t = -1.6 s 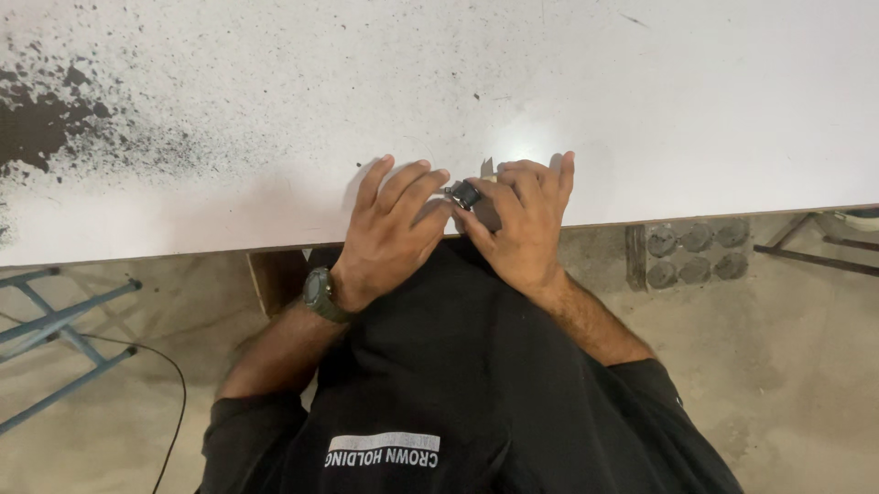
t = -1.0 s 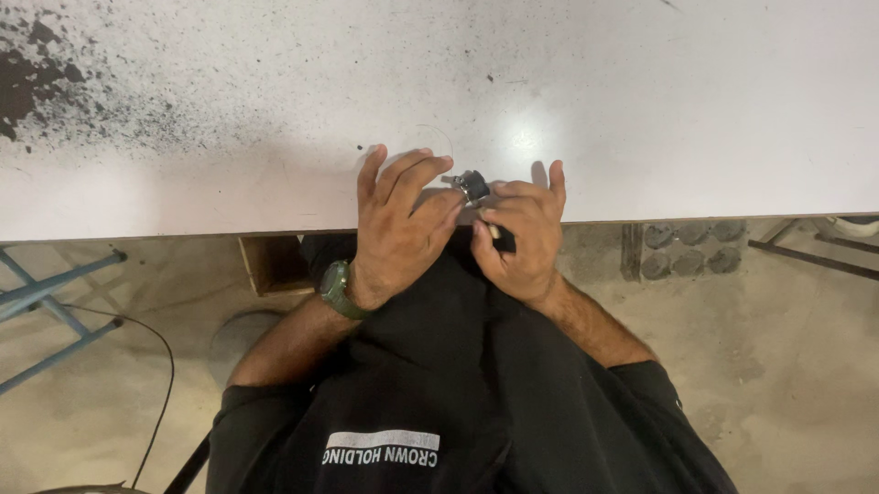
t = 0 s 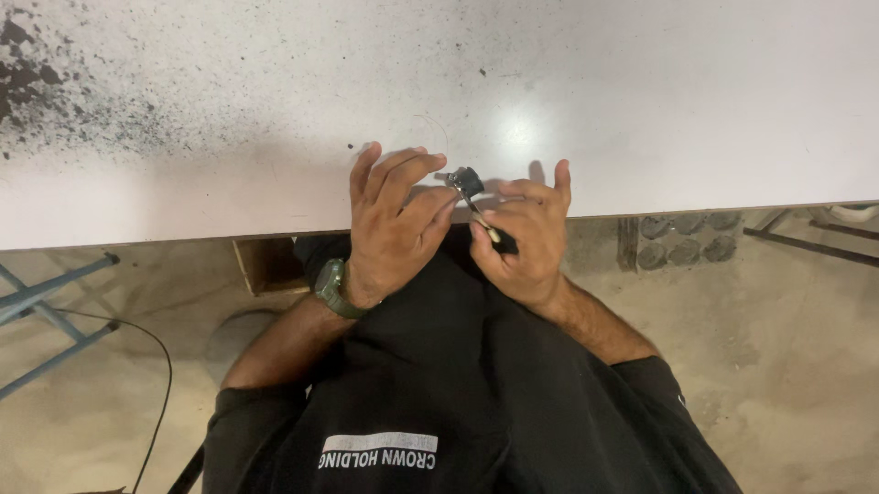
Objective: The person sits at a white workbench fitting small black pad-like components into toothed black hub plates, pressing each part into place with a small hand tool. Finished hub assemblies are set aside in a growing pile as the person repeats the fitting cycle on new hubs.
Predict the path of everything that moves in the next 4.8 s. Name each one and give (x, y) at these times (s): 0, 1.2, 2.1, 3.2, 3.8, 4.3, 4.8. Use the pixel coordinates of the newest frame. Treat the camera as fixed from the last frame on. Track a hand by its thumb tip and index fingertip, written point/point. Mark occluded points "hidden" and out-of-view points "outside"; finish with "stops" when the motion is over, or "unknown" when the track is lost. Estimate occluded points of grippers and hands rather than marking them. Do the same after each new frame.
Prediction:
small blade tool with taped handle: (489, 228) (476, 233) (489, 152) (496, 180) (485, 227) (531, 149) (553, 127)
small black hub part: (466, 182) (461, 180) (466, 175) (463, 184) (460, 184) (514, 126) outside
left hand: (452, 199)/(449, 193) (450, 197)/(441, 198) (441, 181)/(454, 154) (438, 193)/(432, 191) (452, 199)/(440, 192) (425, 170)/(417, 145) outside
right hand: (479, 224)/(493, 218) (470, 224)/(480, 228) (457, 201)/(479, 163) (469, 210)/(480, 190) (477, 217)/(482, 213) (531, 154)/(535, 144) (557, 154)/(544, 142)

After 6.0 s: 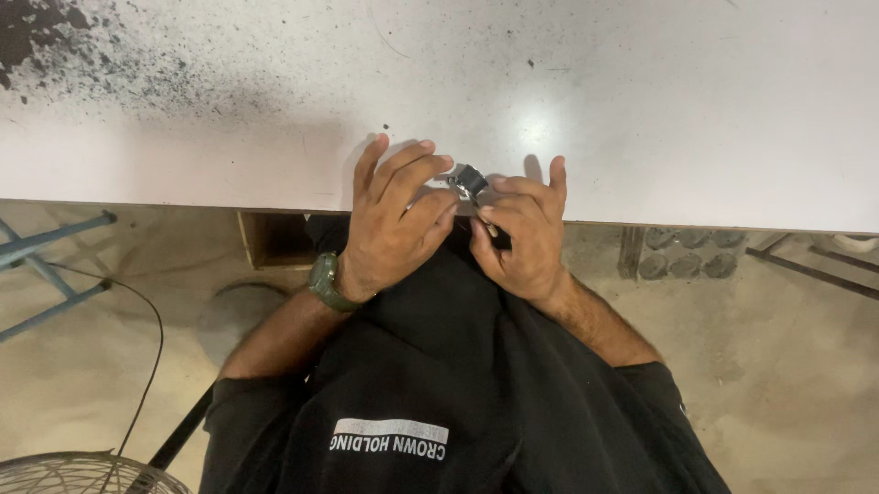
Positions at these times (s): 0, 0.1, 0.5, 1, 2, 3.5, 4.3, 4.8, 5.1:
small blade tool with taped handle: (488, 224) (490, 225) (488, 229) (478, 229) (502, 159) (489, 227) (492, 226) (688, 117) (645, 129)
small black hub part: (467, 181) (467, 181) (474, 179) (470, 177) (482, 177) (443, 182) (428, 184) (651, 52) outside
left hand: (450, 202)/(449, 201) (454, 204)/(448, 203) (467, 203)/(464, 200) (455, 195)/(449, 194) (442, 189)/(438, 184) (456, 202)/(446, 196) (450, 196)/(442, 192) unknown
right hand: (478, 217)/(488, 213) (479, 215)/(484, 211) (474, 214)/(481, 214) (474, 222)/(479, 228) (465, 197)/(483, 168) (483, 217)/(487, 215) (487, 217)/(488, 213) (674, 127)/(688, 118) (637, 139)/(660, 129)

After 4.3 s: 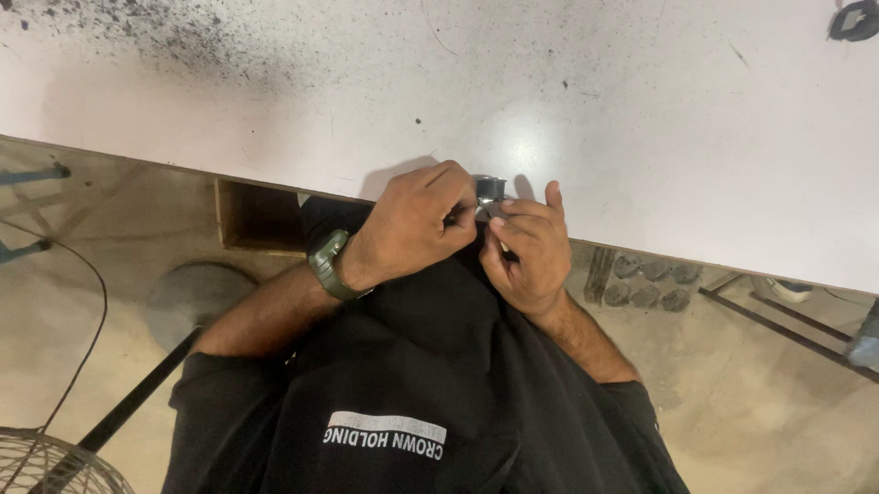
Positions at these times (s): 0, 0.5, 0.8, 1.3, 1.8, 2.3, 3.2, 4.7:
small blade tool with taped handle: (499, 237) (694, 162) (654, 167) (499, 159) (507, 173) (490, 223) (478, 224) (507, 176)
small black hub part: (488, 189) (687, 101) outside stops
small black hub part: hidden hidden hidden (470, 176) (490, 182) (487, 180) (485, 179) (498, 192)
right hand: (493, 228)/(498, 225) (680, 169)/(693, 164) (645, 175)/(667, 169) (471, 211)/(488, 172) (474, 202)/(498, 184) (479, 213)/(489, 209) (473, 217)/(481, 221) (470, 207)/(493, 186)

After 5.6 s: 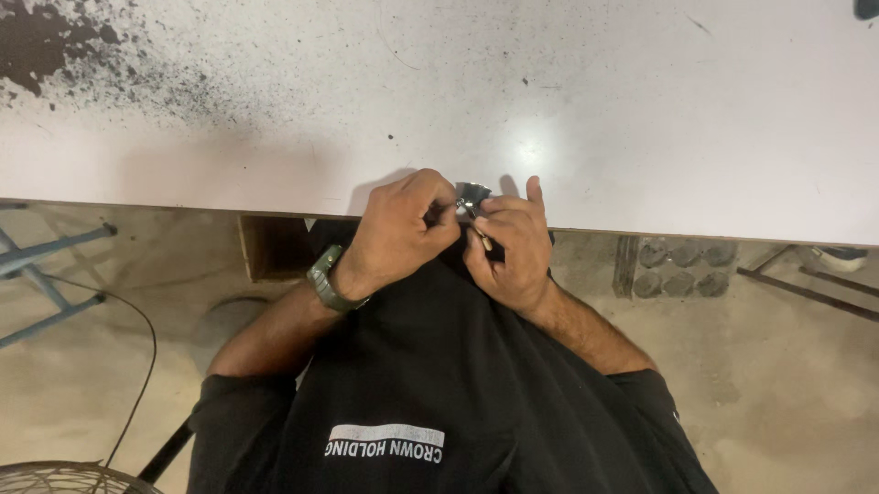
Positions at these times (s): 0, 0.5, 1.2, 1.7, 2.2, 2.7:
small blade tool with taped handle: (482, 236) (530, 189) (517, 160) (491, 159) (499, 165) (483, 225)
small black hub part: (471, 196) (508, 158) outside hidden hidden hidden
small black hub part: hidden hidden (361, 122) (472, 179) stops
left hand: (451, 208)/(444, 203) (441, 183)/(430, 167) (368, 117)/(351, 99) (481, 197)/(467, 147) (449, 195)/(451, 188) (449, 199)/(448, 196)
right hand: (474, 228)/(481, 225) (528, 185)/(533, 175) (526, 187)/(513, 182) (464, 210)/(478, 167) (469, 202)/(485, 179) (473, 214)/(480, 210)

